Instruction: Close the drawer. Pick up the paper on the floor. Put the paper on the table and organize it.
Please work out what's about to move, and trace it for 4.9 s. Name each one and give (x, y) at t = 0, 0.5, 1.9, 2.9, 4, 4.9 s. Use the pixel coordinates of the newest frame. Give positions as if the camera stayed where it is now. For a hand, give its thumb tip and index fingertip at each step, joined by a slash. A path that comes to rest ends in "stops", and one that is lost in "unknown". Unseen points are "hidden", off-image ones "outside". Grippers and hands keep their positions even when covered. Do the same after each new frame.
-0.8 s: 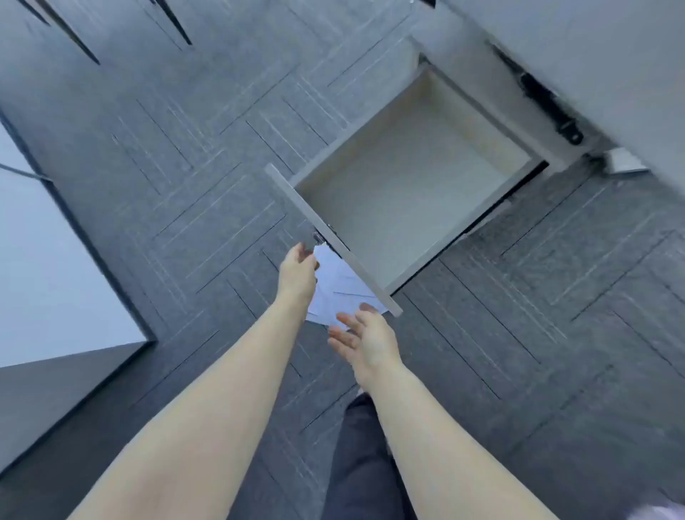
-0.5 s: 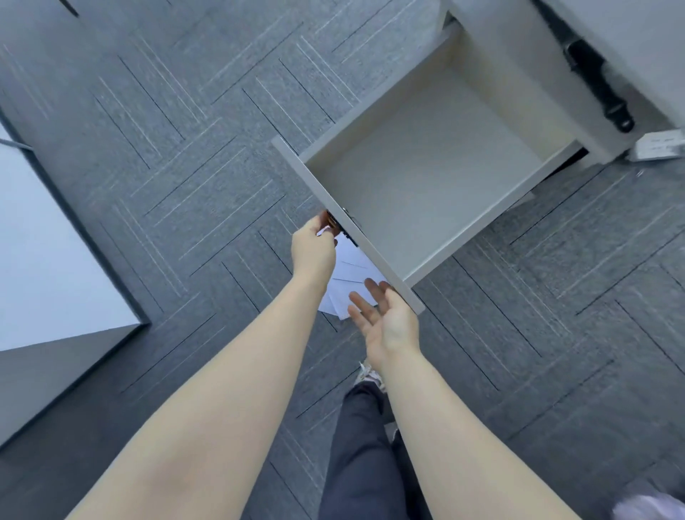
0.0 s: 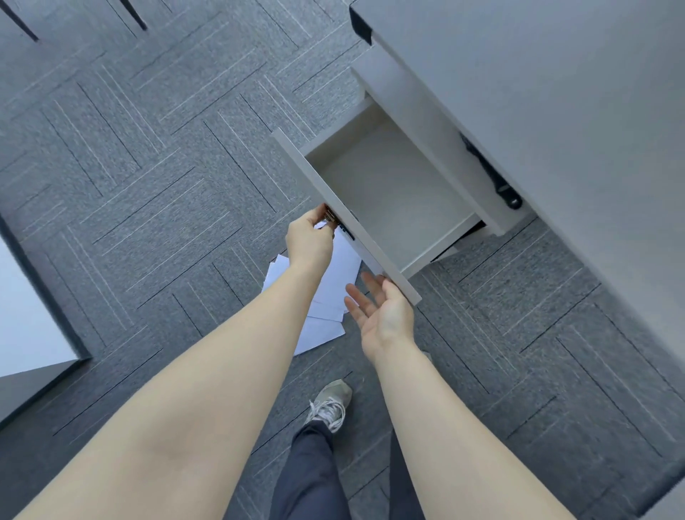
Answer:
gray cabinet drawer: (377, 202) (409, 177) hidden hidden hidden hidden
stack of white paper sheets: (326, 287) (326, 287) (326, 287) (273, 312) (262, 313) hidden
left hand: (334, 219)/(334, 202) (393, 181)/(401, 158) (296, 296)/(290, 293) (282, 307)/(276, 310) (274, 305)/(273, 300) outside
right hand: (382, 281)/(373, 277) (450, 230)/(435, 227) (345, 281)/(349, 282) (334, 273)/(333, 276) (326, 280)/(321, 273) outside

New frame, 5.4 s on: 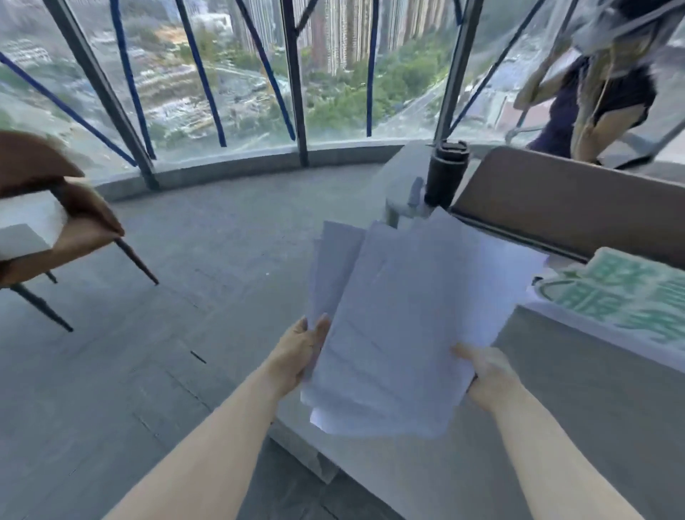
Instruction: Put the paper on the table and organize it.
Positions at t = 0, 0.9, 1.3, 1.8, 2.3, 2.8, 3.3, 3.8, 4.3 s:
stack of white paper sheets: (407, 327) (466, 411) (529, 270) (494, 299) (485, 284) (470, 281) (460, 306) (417, 290) (343, 269)
left hand: (330, 317)/(338, 316) (439, 380)/(441, 372) (470, 283)/(463, 277) (457, 303)/(455, 295) (423, 246)/(419, 242) (408, 269)/(406, 257) (406, 300)/(404, 288) (363, 283)/(365, 278) (306, 252)/(302, 250)
right hand: (448, 352)/(443, 346) (508, 412)/(516, 419) (558, 325)/(564, 306) (525, 314)/(543, 301) (556, 298)/(565, 316) (538, 314)/(540, 310) (527, 334)/(557, 298) (462, 332)/(452, 334) (382, 292)/(379, 291)

